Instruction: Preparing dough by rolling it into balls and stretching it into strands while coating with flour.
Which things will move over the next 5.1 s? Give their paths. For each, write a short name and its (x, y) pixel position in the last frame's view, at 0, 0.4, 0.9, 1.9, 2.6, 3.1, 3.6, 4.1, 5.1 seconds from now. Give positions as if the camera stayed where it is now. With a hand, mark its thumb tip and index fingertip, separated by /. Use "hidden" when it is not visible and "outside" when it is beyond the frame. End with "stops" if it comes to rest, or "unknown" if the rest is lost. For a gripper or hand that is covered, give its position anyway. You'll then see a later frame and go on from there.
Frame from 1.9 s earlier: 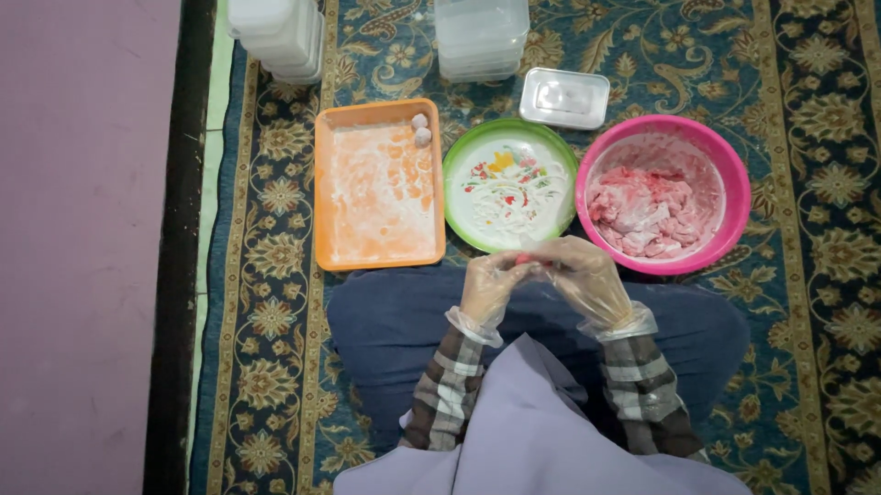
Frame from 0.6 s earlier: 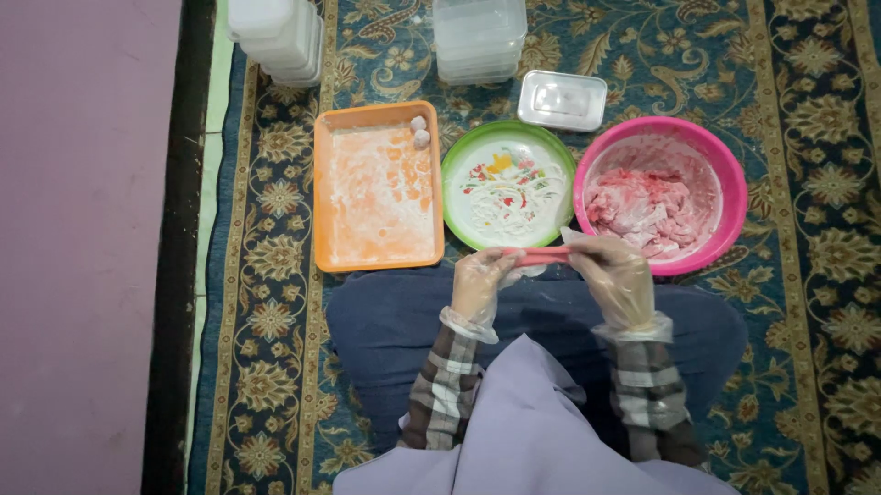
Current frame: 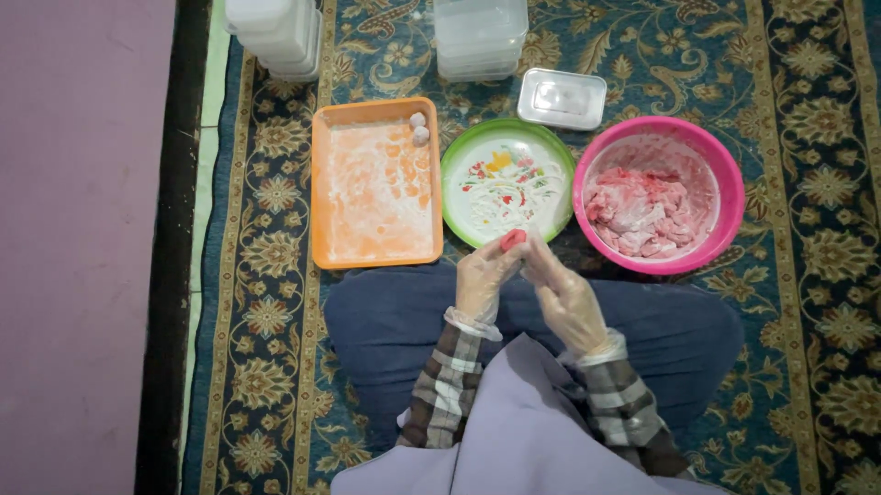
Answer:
small pink dough ball: (512, 241) (528, 255) (533, 257) (547, 253) (523, 254) stops
left hand: (528, 246)/(519, 233) (533, 253)/(527, 246) (536, 255)/(531, 257) (526, 251)/(530, 251) (521, 249)/(523, 249) (495, 242)/(523, 230) (516, 275)/(501, 245) (478, 245)/(511, 220) (491, 234)/(510, 209)
right hand: (536, 284)/(527, 235) (533, 275)/(538, 231) (542, 267)/(540, 252) (566, 255)/(565, 242) (535, 252)/(534, 229) (513, 285)/(518, 246) (485, 299)/(484, 251) (510, 295)/(522, 239) (503, 294)/(519, 232)

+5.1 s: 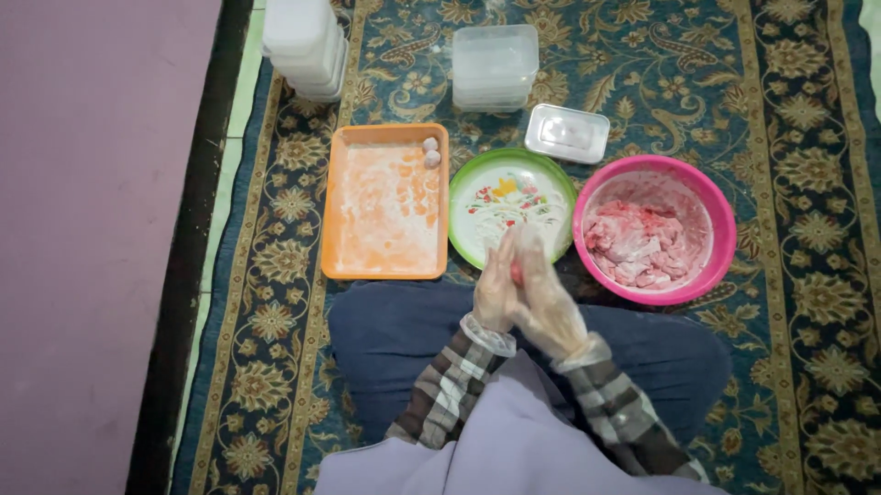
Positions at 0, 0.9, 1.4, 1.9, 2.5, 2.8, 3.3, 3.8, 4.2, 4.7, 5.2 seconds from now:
left hand: (494, 248)/(513, 227) (483, 245)/(515, 222) (492, 264)/(521, 247) (472, 241)/(506, 216) (485, 253)/(517, 231) (473, 244)/(512, 221) (495, 251)/(524, 231) (478, 248)/(513, 229) (479, 285)/(508, 227) (478, 249)/(517, 231) (483, 242)/(529, 227)
right hand: (502, 304)/(520, 247) (506, 312)/(522, 249) (482, 331)/(487, 253) (506, 335)/(529, 260) (494, 274)/(510, 218) (502, 310)/(527, 239) (475, 326)/(482, 249) (504, 307)/(530, 244) (471, 337)/(494, 241) (499, 300)/(526, 236) (536, 341)/(543, 266)

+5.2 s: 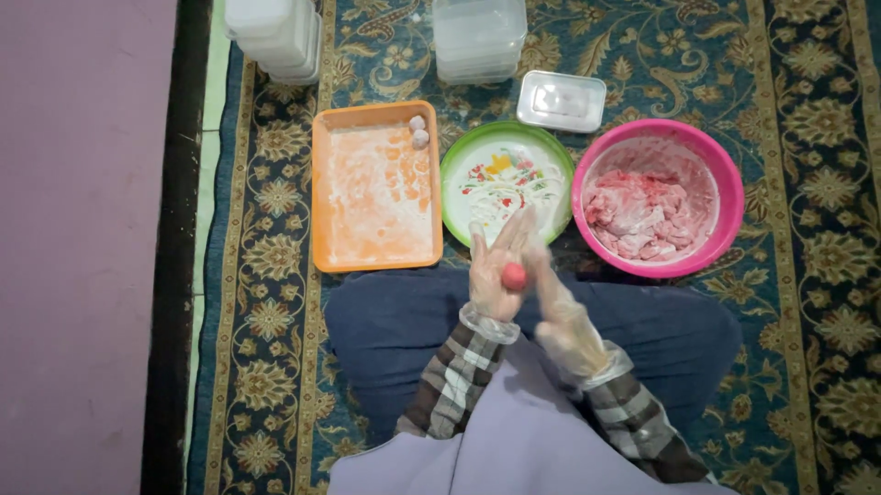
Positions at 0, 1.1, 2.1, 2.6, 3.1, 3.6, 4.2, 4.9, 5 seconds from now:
small pink dough ball: (513, 276) (497, 280) (498, 282) (507, 280) (523, 221) (506, 210) stops
left hand: (473, 229)/(521, 209) (466, 233)/(500, 209) (456, 234)/(503, 212) (468, 247)/(499, 229) (433, 246)/(456, 232) (460, 228)/(460, 216) (489, 216)/(491, 208) (510, 215)/(502, 210) (510, 210)/(505, 202)
right hand: (533, 335)/(537, 253) (481, 357)/(497, 263) (501, 305)/(509, 254) (497, 283)/(499, 261) (529, 217)/(529, 208) (537, 217)/(535, 202) (549, 230)/(548, 213) stops

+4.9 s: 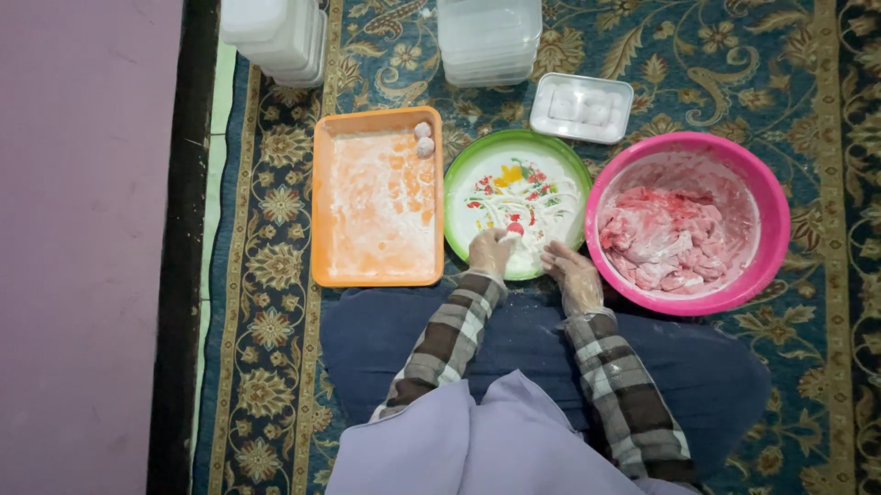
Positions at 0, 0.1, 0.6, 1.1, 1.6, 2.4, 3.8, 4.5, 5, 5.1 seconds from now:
small pink dough ball: (515, 231) (512, 230) (514, 227) (512, 230) (511, 232) (498, 223) hidden hidden (424, 156) (417, 153)
left hand: (515, 239)/(508, 233) (515, 236)/(509, 226) (519, 232)/(519, 216) (505, 220)/(503, 213) (520, 235)/(511, 228) (495, 216)/(490, 216) (504, 230)/(505, 223) (429, 165)/(433, 161) (410, 155)/(408, 148) (394, 146)/(386, 130)

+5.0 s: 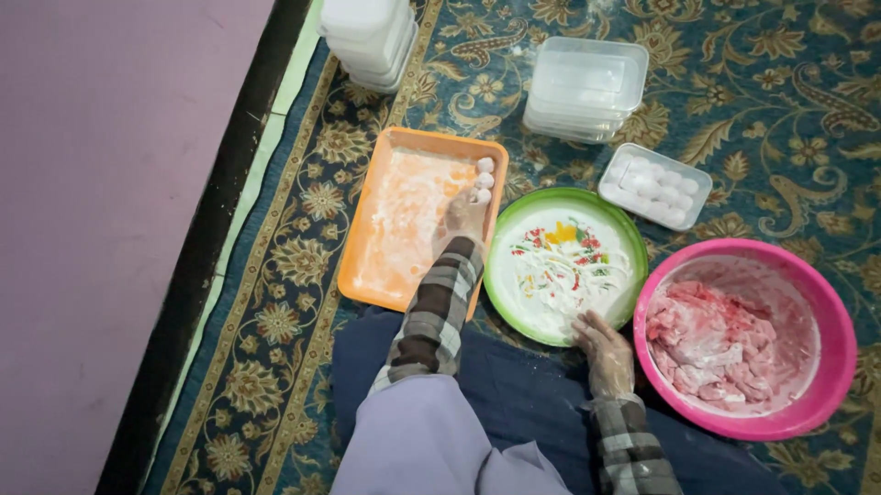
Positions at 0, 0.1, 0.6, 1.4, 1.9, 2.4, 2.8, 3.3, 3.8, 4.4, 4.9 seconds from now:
stretchy pink dough piece: hidden hidden hidden hidden hidden (704, 331) (701, 342) (690, 335) (704, 346) (698, 363) (723, 372)
left hand: (478, 198)/(477, 189) (474, 193)/(469, 173) (522, 227)/(515, 218) (654, 347)/(644, 326) (650, 343)/(645, 319) (698, 359)/(702, 308) (665, 332)/(686, 319) (654, 325)/(666, 318) (685, 335)/(678, 336) (667, 337)/(657, 334) (681, 348)/(679, 341)
right hand: (584, 332)/(589, 312) (584, 332)/(589, 313) (591, 324)/(599, 305) (737, 342)/(739, 335) (650, 307)/(653, 301) (698, 327)/(717, 305) (691, 365)/(714, 333) (689, 344)/(696, 335) (699, 353)/(699, 350) (715, 374)/(719, 374) (722, 382)/(742, 383)

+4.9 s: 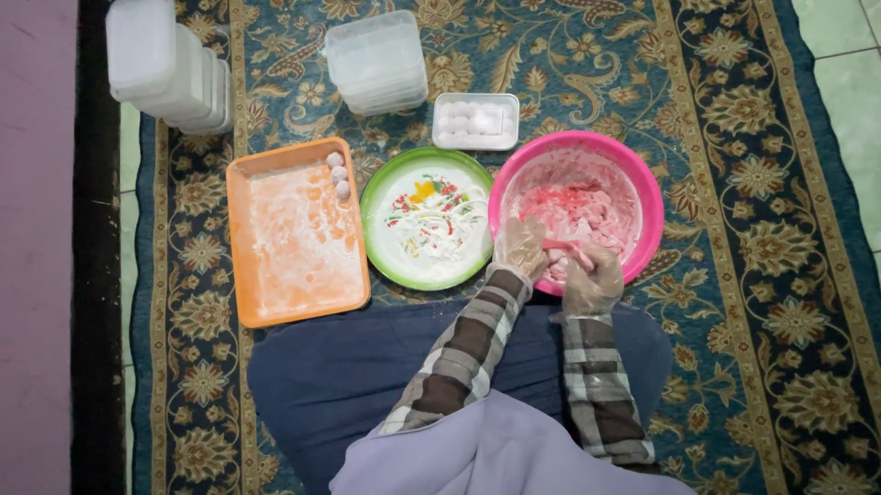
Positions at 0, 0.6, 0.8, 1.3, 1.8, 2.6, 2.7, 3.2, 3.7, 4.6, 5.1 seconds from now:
stretchy pink dough piece: (569, 250) (593, 242) (564, 242) (508, 255) (499, 274) (491, 269) (491, 269) (494, 267) (494, 280) (482, 272) (464, 270)
left hand: (540, 247)/(538, 243) (561, 260)/(546, 215) (564, 253)/(543, 224) (513, 252)/(511, 241) (503, 277)/(495, 277) (486, 280)/(491, 280) (487, 283)/(492, 280) (499, 278)/(497, 273) (501, 273)/(498, 266) (501, 276)/(498, 269) (456, 271)/(464, 264)
right hand: (563, 257)/(574, 250) (601, 237)/(601, 238) (581, 235)/(574, 233) (532, 268)/(565, 226) (477, 291)/(485, 260) (504, 265)/(507, 251) (507, 263)/(509, 251) (513, 263)/(511, 245) (482, 287)/(489, 266) (509, 265)/(512, 255) (533, 249)/(546, 233)

